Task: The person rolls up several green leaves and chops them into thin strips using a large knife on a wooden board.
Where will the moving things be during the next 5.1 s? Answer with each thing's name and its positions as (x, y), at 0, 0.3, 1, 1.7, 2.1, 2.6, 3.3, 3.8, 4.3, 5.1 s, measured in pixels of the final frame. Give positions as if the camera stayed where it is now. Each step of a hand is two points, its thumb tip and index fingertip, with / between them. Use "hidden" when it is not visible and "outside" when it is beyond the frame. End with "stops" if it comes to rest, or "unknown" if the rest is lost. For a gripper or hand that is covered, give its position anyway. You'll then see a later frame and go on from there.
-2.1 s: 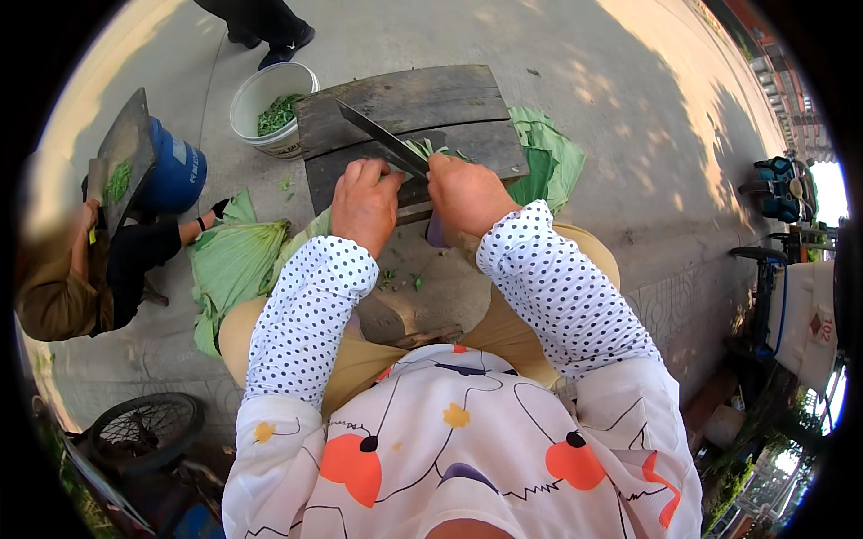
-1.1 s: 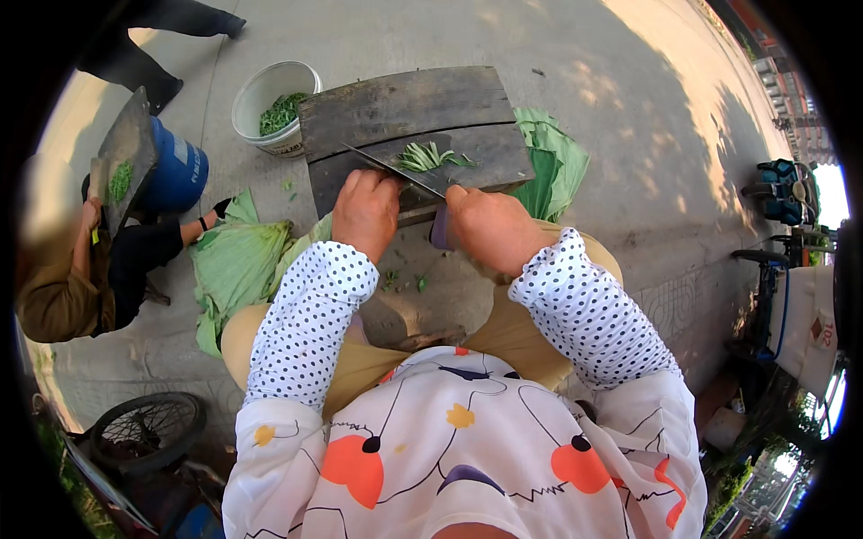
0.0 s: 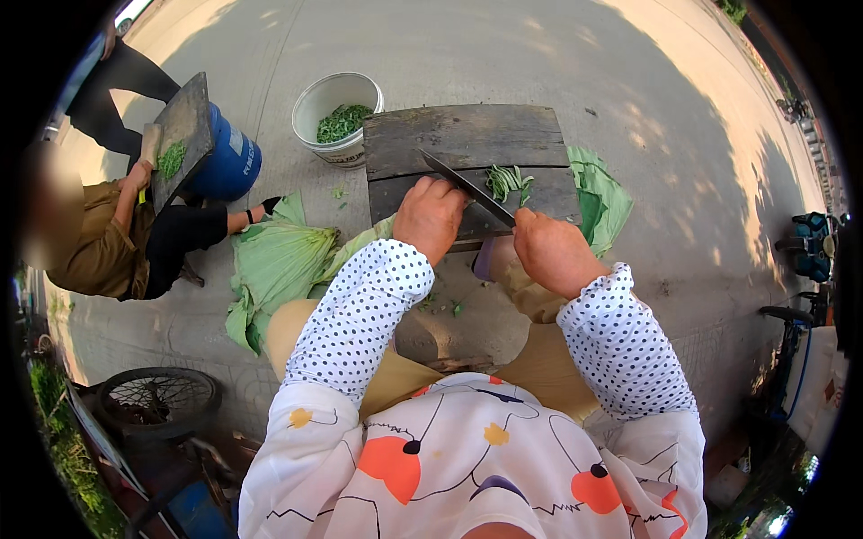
large cleaver knife: (468, 189) (433, 162) (433, 169) (450, 182) (454, 162) (439, 162) (443, 171) (459, 188) (440, 156) (445, 157)
right hand: (517, 233)/(526, 231) (479, 210)/(484, 204) (477, 216)/(480, 208) (492, 221)/(500, 219) (492, 204)/(502, 202) (482, 206)/(493, 204) (485, 212)/(493, 209) (505, 233)/(513, 229) (475, 202)/(482, 199) (479, 203)/(487, 202)

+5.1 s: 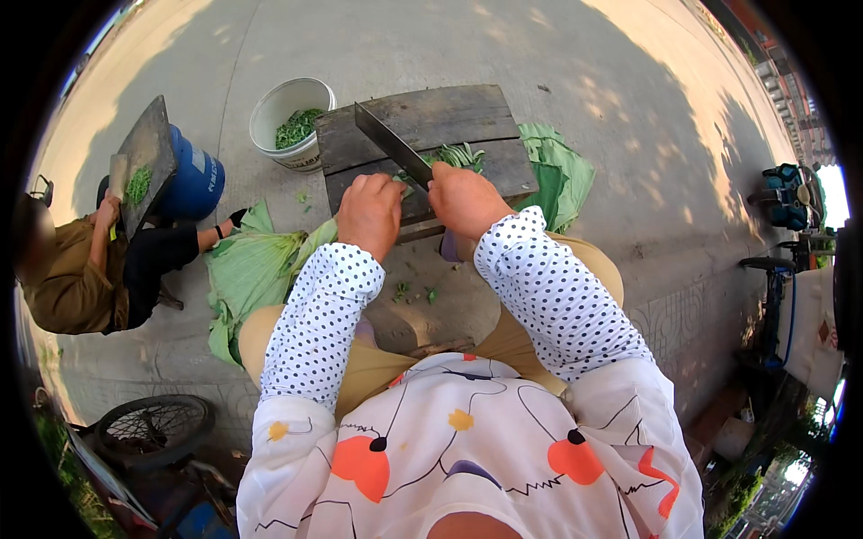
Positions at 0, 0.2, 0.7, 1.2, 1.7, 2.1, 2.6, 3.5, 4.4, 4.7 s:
large cleaver knife: (395, 147) (403, 177) (397, 145) (389, 176) (400, 182) (372, 166) (418, 151) (400, 143) (398, 153) (379, 160)
rolled bundle of green leaves: (359, 210) (357, 212) (360, 210) (357, 212) (356, 213) (356, 215) (373, 194) (372, 197) (370, 198) (367, 205)
right hand: (434, 187)/(442, 185) (458, 217)/(465, 212) (436, 184)/(443, 182) (442, 218)/(447, 212) (456, 220)/(462, 216) (424, 210)/(428, 201) (467, 192)/(475, 190) (441, 182)/(451, 181) (448, 196)/(454, 193) (439, 211)/(440, 200)

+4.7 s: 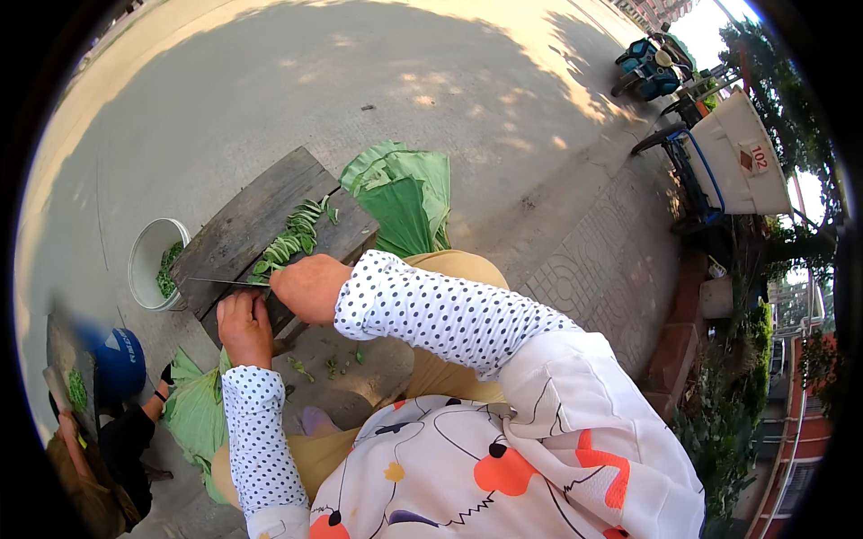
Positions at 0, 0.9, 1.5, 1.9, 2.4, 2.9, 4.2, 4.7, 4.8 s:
large cleaver knife: (229, 282) (256, 280) (260, 271) (232, 266) (258, 268) (252, 268) (238, 258) (256, 279) (257, 279)
left hand: (259, 298)/(258, 293) (269, 298)/(266, 293) (270, 293)/(267, 287) (274, 292)/(271, 289) (272, 289)/(270, 286) (274, 290)/(272, 288) (272, 295)/(271, 290) (273, 304)/(270, 297) (274, 305)/(271, 299)
right hand: (300, 297)/(297, 287) (311, 288)/(313, 279) (313, 277)/(322, 268) (283, 277)/(291, 269) (309, 275)/(318, 264) (305, 274)/(312, 265) (283, 266)/(292, 260) (313, 285)/(318, 278) (314, 286)/(318, 279)

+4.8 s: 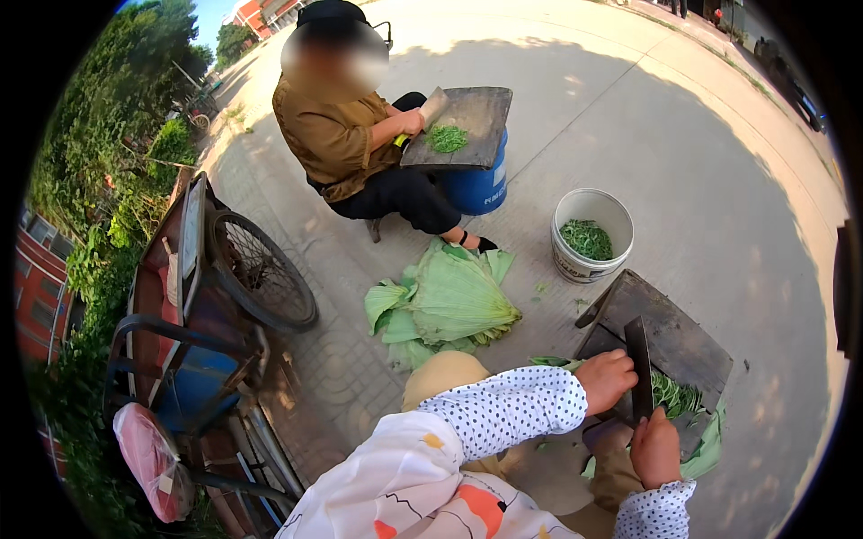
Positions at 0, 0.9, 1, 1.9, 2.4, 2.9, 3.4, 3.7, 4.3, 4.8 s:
large cleaver knife: (639, 367) (634, 366) (633, 366) (659, 362) (644, 373) (658, 344) (638, 357) (657, 344) (637, 351) (644, 360)
rolled bundle of green leaves: (591, 372) (601, 367) (601, 369) (620, 370) (617, 373) (624, 371) (616, 373) (621, 372) (617, 372) (611, 367)
right hand: (642, 423)/(649, 425) (633, 426)/(641, 428) (630, 426)/(637, 427) (657, 414)/(661, 420) (645, 436)/(654, 432) (653, 402)/(658, 403) (642, 421)/(647, 415) (653, 395)/(658, 398) (633, 414)/(642, 405) (631, 425)/(638, 413)

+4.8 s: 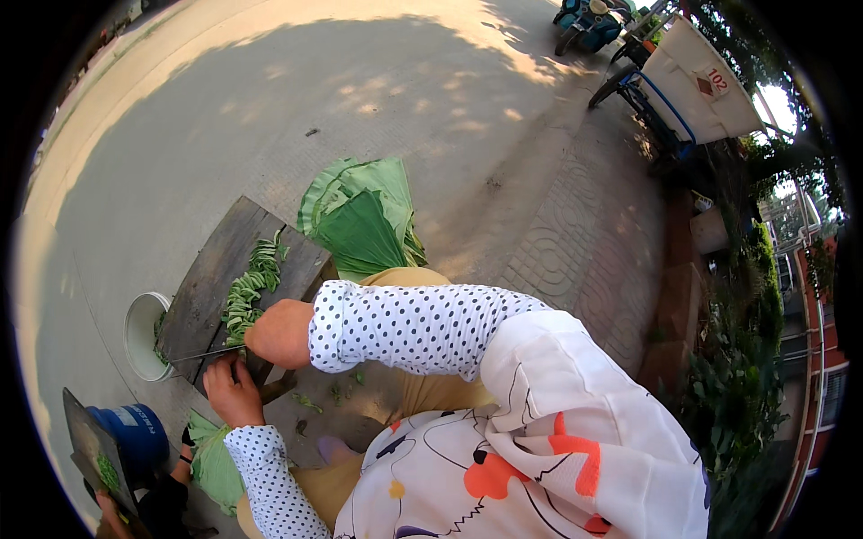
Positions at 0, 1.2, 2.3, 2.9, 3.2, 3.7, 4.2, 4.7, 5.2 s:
large cleaver knife: (212, 353) (235, 339) (229, 356) (206, 349) (223, 366) (204, 351) (209, 371) (196, 352) (227, 361)
right hand: (280, 352)/(270, 342) (280, 327)/(284, 316) (281, 347)/(282, 337) (253, 343)/(260, 331) (286, 352)/(282, 344) (252, 347)/(258, 336) (274, 361)/(262, 350) (246, 351)/(246, 342) (280, 351)/(279, 342)

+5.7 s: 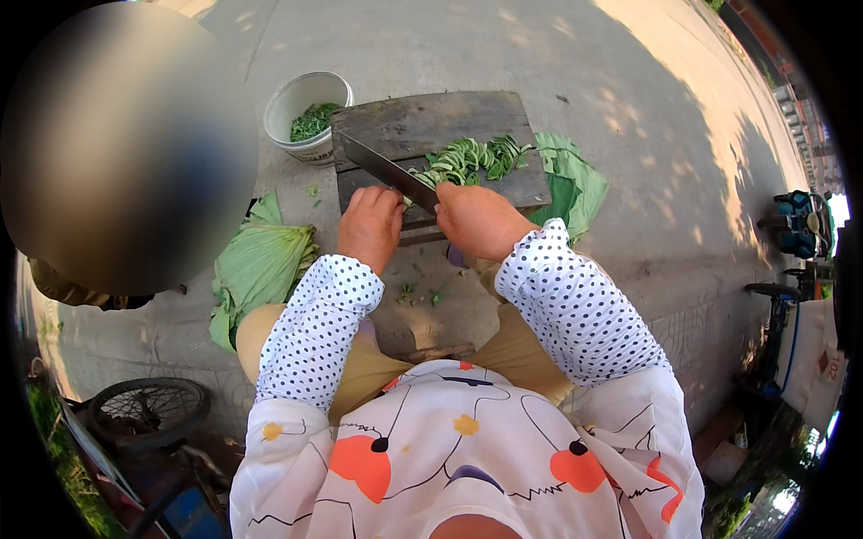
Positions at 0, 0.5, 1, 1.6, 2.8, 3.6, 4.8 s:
large cleaver knife: (390, 172) (382, 179) (403, 155) (395, 186) (392, 185) (401, 191) (386, 158)
right hand: (440, 208)/(452, 205) (433, 216)/(443, 211) (444, 191)/(457, 191) (451, 225)/(458, 221) (448, 225)/(451, 218) (452, 228)/(462, 224) (426, 201)/(434, 195)

